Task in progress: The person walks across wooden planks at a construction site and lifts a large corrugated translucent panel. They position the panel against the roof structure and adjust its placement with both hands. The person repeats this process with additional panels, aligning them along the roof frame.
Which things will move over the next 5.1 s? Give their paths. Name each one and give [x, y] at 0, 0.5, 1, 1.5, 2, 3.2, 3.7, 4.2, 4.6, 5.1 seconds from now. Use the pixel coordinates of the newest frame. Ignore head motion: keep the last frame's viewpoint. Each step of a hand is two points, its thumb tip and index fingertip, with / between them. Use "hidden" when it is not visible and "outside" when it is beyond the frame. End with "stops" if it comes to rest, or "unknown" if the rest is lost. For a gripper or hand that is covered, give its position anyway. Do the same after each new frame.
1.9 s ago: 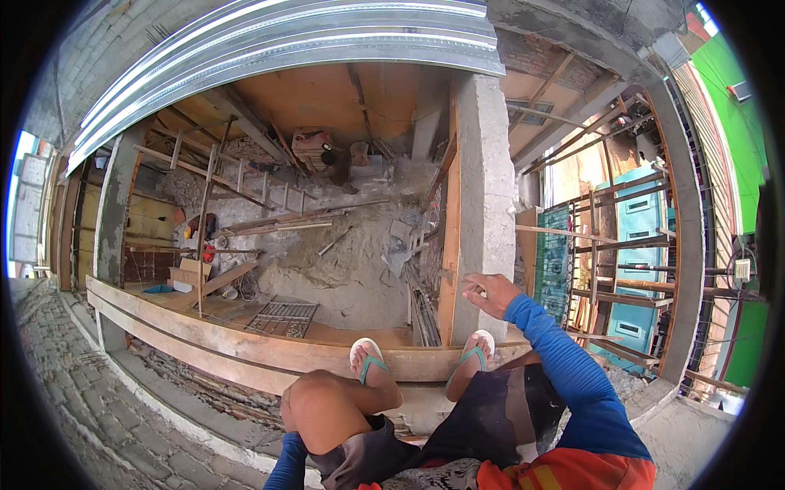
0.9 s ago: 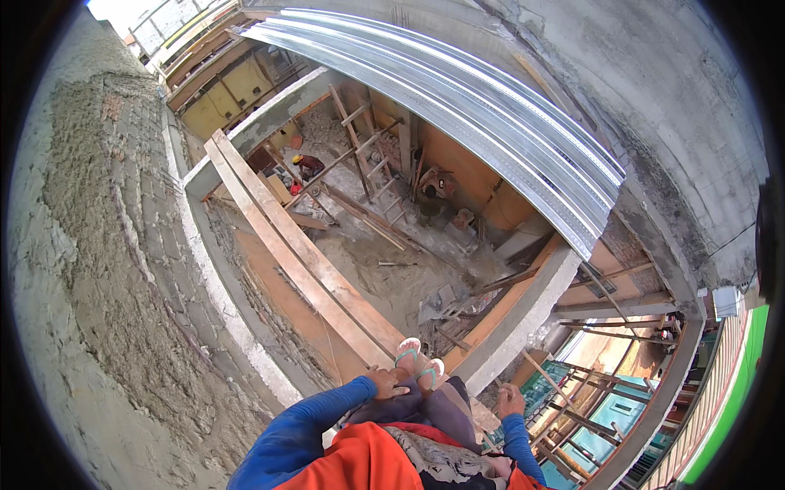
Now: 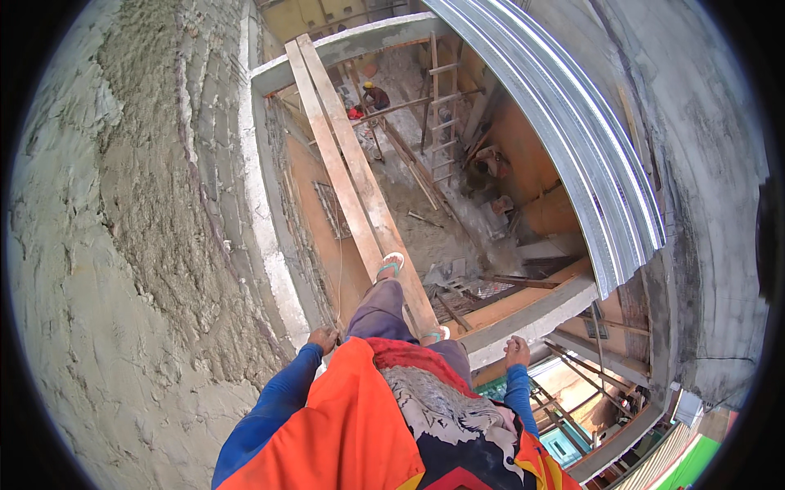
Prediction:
left hand: [338, 331]/[335, 334] [304, 248]/[303, 251] [268, 210]/[271, 215] [264, 205]/[266, 210] [243, 90]/[245, 95] [256, 35]/[256, 39] [270, 6]/[270, 10] [268, 15]/[268, 18] outside outside
right hand: [513, 341]/[512, 339] [476, 218]/[478, 215] [458, 205]/[459, 208] [381, 68]/[384, 69] [376, 61]/[379, 63] [343, 17]/[345, 19] [327, 32]/[329, 34] [338, 27]/[338, 29] [347, 12]/[348, 13] [345, 21]/[346, 22]

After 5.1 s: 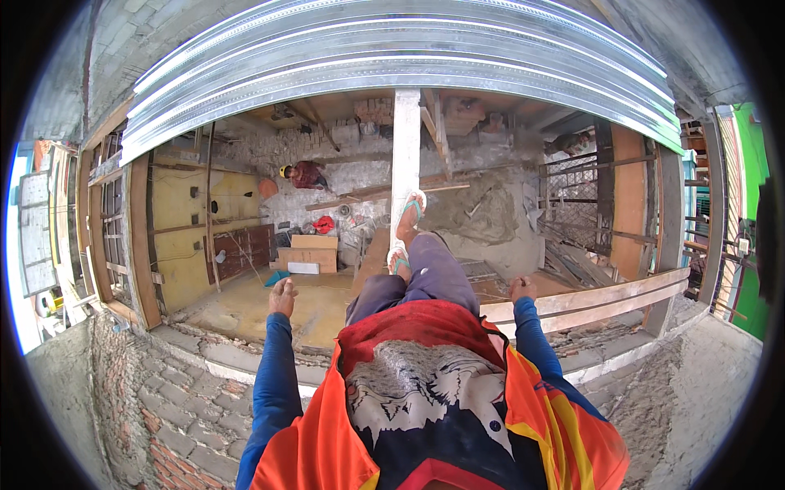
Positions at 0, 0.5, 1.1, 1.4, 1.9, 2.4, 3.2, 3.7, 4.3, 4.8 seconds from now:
left hand: [289, 281]/[291, 280] [280, 198]/[282, 199] [317, 146]/[319, 153] [336, 121]/[338, 128] [351, 97]/[351, 107] [348, 88]/[351, 92] [347, 76]/[347, 79] [346, 79]/[347, 84] [344, 82]/[343, 92] [349, 78]/[349, 84]
right hand: [518, 279]/[517, 278] [503, 205]/[502, 204] [480, 157]/[479, 158] [461, 126]/[460, 128] [452, 95]/[454, 99] [454, 87]/[453, 94] [459, 72]/[459, 80] [463, 80]/[464, 90] [467, 88]/[465, 93] [471, 86]/[469, 93]

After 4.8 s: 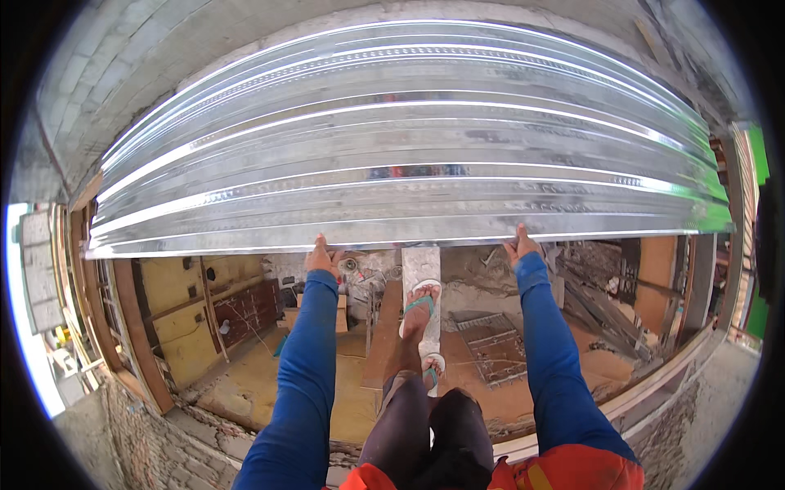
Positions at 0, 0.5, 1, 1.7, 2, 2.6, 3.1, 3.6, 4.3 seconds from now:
left hand: [320, 237]/[323, 241] [298, 238]/[299, 240] [303, 244]/[302, 243] [311, 246]/[314, 247] [313, 248]/[314, 246] [316, 253]/[318, 253] [328, 281]/[329, 281] [326, 296]/[329, 294] [327, 300]/[329, 300]
right hand: [519, 227]/[515, 234] [498, 227]/[498, 233] [492, 230]/[490, 232] [496, 238]/[494, 239] [496, 239]/[496, 240] [500, 240]/[499, 241] [514, 264]/[511, 267] [522, 277]/[518, 282] [519, 276]/[516, 282]

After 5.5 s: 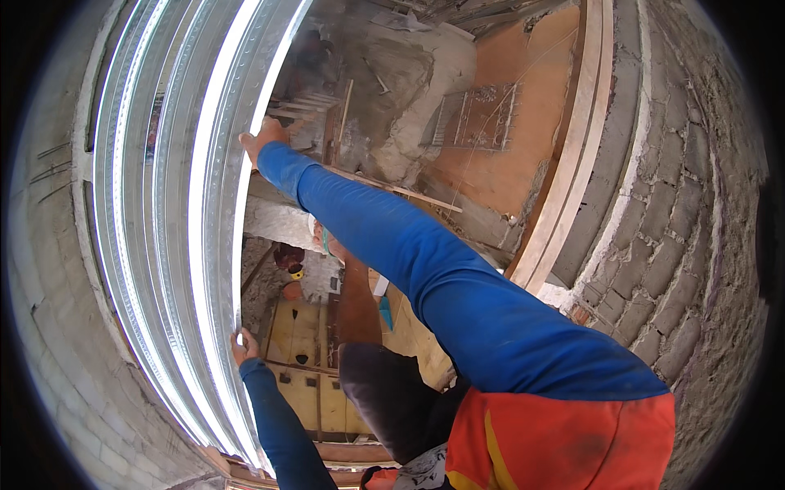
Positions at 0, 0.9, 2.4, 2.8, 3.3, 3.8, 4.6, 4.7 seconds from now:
left hand: [246, 330]/[235, 330] [250, 326]/[256, 321] [294, 323]/[299, 313] [322, 386]/[322, 378] [294, 413]/[292, 403] [274, 442]/[275, 429] [106, 407]/[109, 403] [60, 385]/[63, 382]
right hand: [247, 135]/[259, 131] [266, 134]/[282, 134] [372, 123]/[375, 126] [419, 123]/[409, 111] [337, 99]/[322, 84] [365, 34]/[364, 8] [63, 82]/[75, 60] [62, 84]/[73, 67]

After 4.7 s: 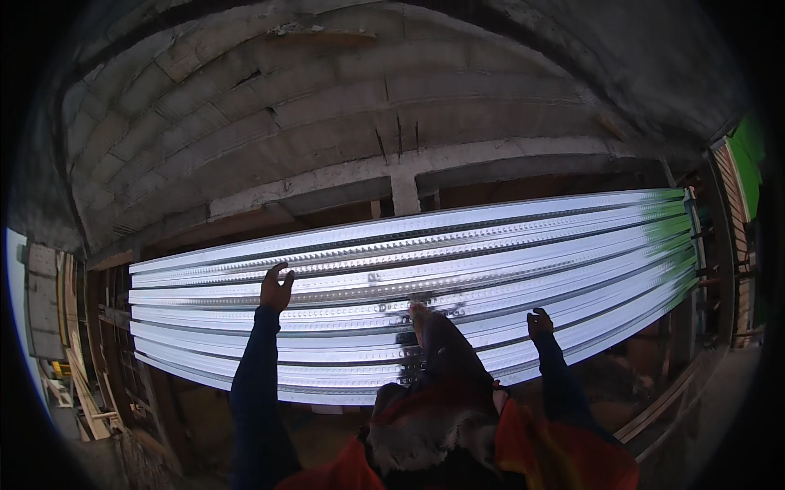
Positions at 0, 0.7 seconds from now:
left hand: [292, 273]/[286, 266] outside
right hand: [529, 314]/[534, 311] [577, 302]/[580, 303]

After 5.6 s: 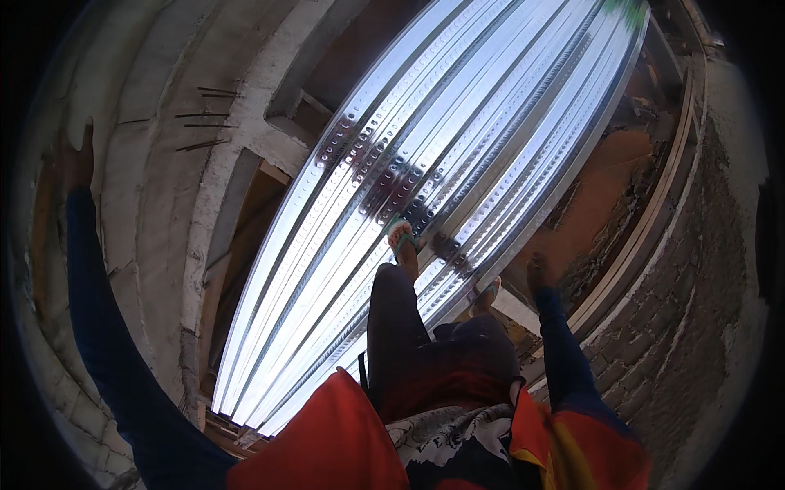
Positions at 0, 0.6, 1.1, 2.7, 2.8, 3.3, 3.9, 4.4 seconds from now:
corrugated silver metal panel: [399, 202] [397, 187] [413, 172] [422, 233] [421, 237] [422, 250] [448, 257] [455, 257]
right hand: [528, 260]/[532, 252] [472, 236]/[481, 220] [450, 225]/[455, 200] [448, 226]/[447, 199] [446, 226]/[445, 199] [447, 226]/[445, 199] [474, 263]/[473, 239] [480, 245]/[473, 234]

